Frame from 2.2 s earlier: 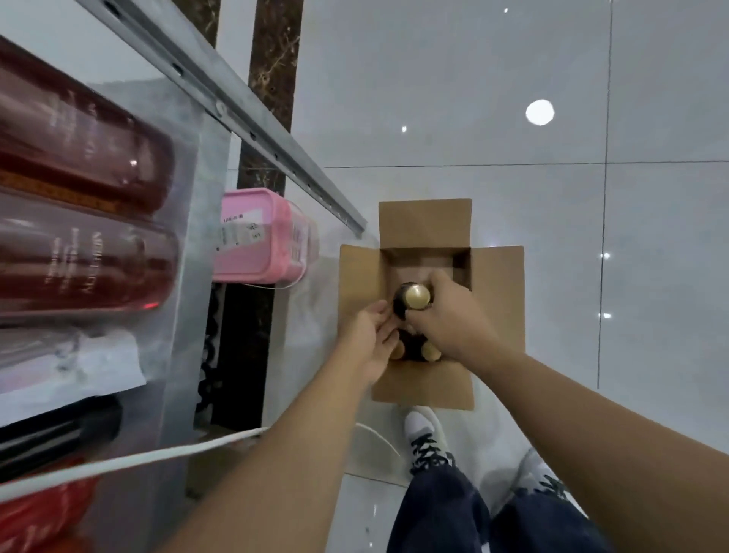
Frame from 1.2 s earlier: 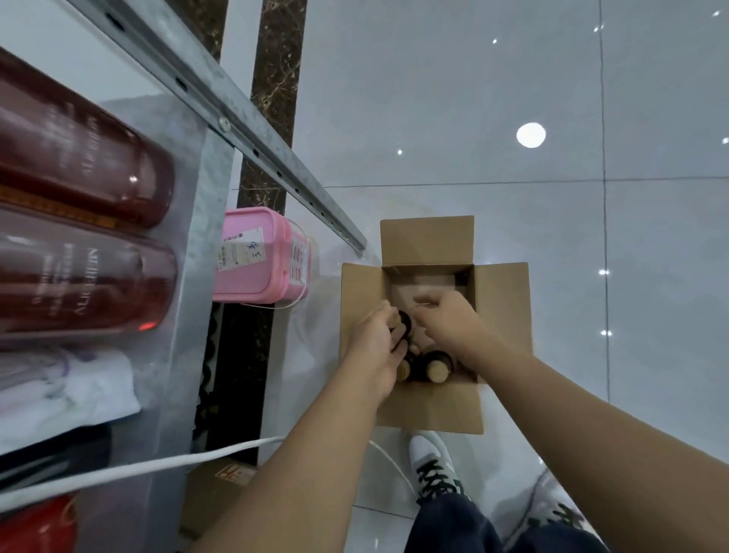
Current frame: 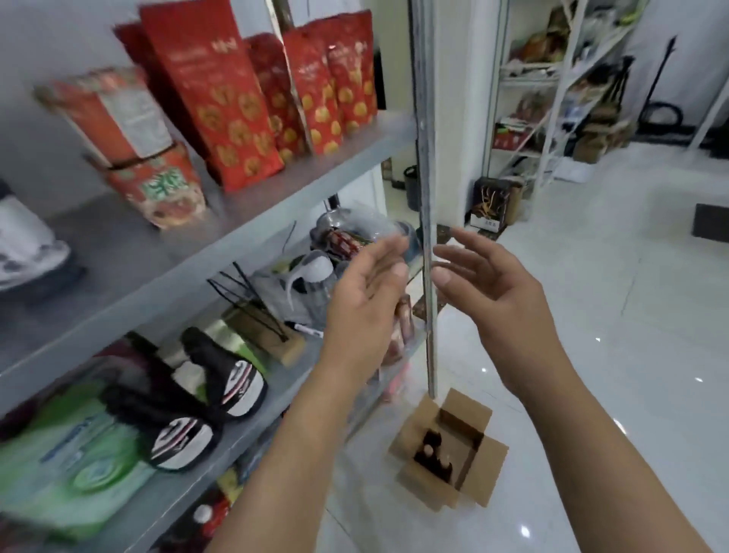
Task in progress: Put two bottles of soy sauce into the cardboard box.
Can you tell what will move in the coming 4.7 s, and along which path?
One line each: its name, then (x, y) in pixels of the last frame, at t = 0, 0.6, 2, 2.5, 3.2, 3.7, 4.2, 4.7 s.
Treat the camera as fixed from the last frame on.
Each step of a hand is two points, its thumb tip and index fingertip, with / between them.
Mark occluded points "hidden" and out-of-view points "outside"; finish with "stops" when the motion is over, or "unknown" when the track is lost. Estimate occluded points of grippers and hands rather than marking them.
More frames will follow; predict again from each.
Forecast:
left hand: (401, 267)/(408, 238) outside outside outside outside outside outside outside
right hand: (434, 274)/(449, 230) outside outside outside outside outside outside outside

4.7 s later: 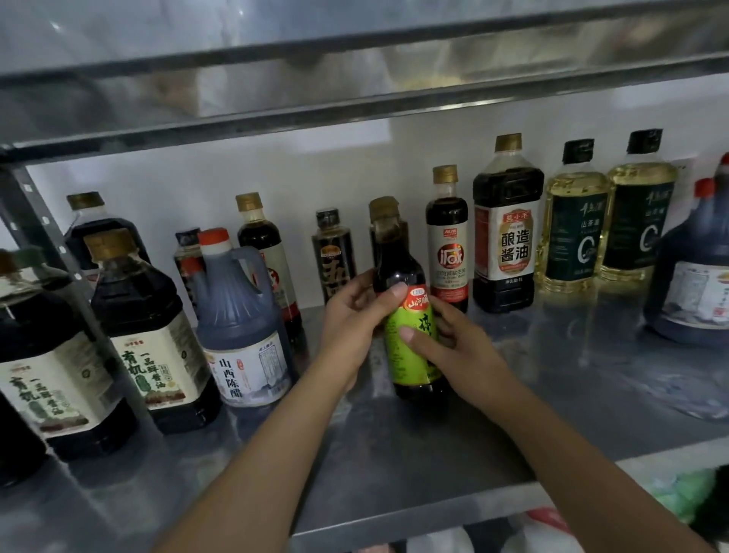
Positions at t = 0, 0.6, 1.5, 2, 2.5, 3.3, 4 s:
dark bottle with lime-green label: (406, 308) (402, 308) (399, 307) (397, 307) (391, 312) stops
left hand: (403, 294)/(398, 275) (413, 315)/(391, 282) (409, 312)/(386, 274) (403, 303)/(380, 276) (401, 297)/(385, 275) (405, 310)/(390, 285) (405, 310)/(393, 285)
right hand: (399, 334)/(406, 299) (402, 345)/(406, 312) (400, 348)/(403, 313) (400, 342)/(409, 305) (391, 351)/(409, 299) (401, 351)/(397, 329) (397, 352)/(395, 324)

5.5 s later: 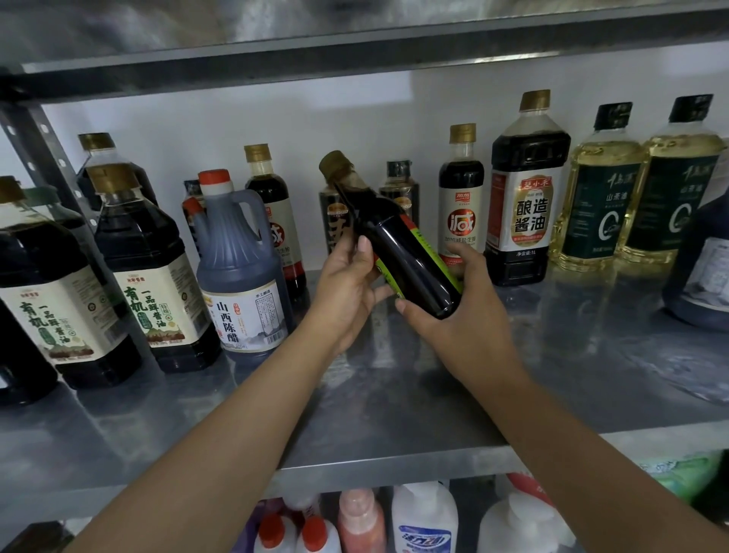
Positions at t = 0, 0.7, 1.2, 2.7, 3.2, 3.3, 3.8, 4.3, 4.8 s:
dark bottle with lime-green label: (399, 243) (419, 277) (590, 325) hidden outside outside outside outside outside
left hand: (367, 245)/(378, 231) (393, 228)/(432, 245) (574, 265)/(572, 266) unknown
right hand: (397, 305)/(446, 238) (454, 278)/(395, 293) (625, 340)/(577, 348) unknown

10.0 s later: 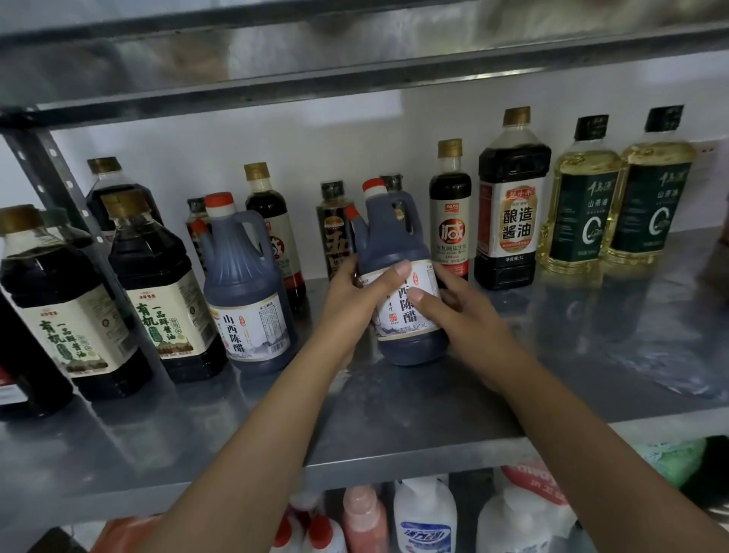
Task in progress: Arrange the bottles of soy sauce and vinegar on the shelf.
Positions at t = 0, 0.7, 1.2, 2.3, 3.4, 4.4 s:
vinegar jug with red cap and white label: (399, 282) (400, 278) (418, 278) (464, 279) (517, 262) (506, 256)
left hand: (404, 268)/(385, 254) (407, 273)/(385, 257) (420, 273)/(405, 258) (485, 269)/(448, 255) (535, 249)/(502, 238) (520, 233)/(486, 229)
right hand: (409, 292)/(406, 263) (408, 292)/(411, 260) (412, 328)/(437, 258) (485, 322)/(494, 255) (581, 310)/(564, 260) (509, 318)/(532, 264)

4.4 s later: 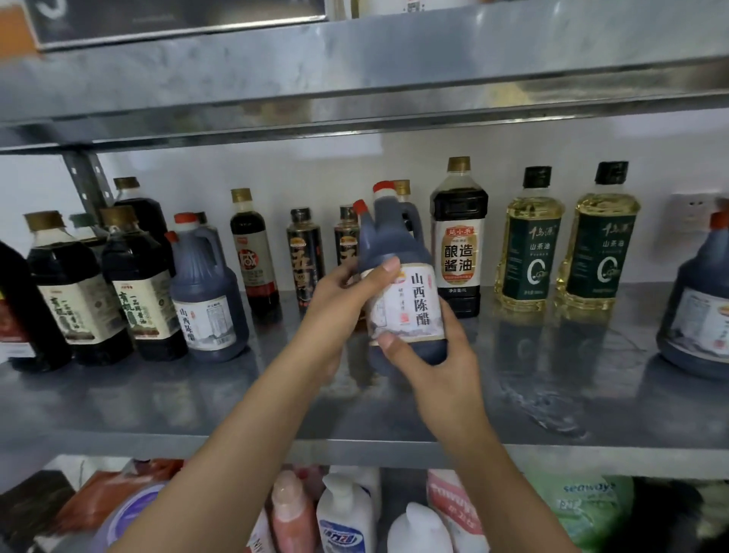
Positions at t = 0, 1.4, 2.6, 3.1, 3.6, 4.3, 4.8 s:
vinegar jug with red cap and white label: (400, 285) (317, 292) (310, 297) stops
slim soy sauce bottle with white and red label: (410, 222) (410, 222) (410, 222) (398, 244) (419, 268) (441, 298) (443, 296)
left hand: (396, 266)/(386, 260) (332, 324)/(314, 278) (384, 293)/(397, 272) (395, 289)/(402, 259) (440, 302)/(414, 281) (473, 336)/(446, 315) (467, 346)/(445, 315)
right hand: (381, 336)/(419, 293) (302, 346)/(330, 303) (408, 245)/(424, 230) (385, 242)/(421, 215) (396, 241)/(419, 222) (452, 294)/(446, 276) (450, 310)/(447, 284)

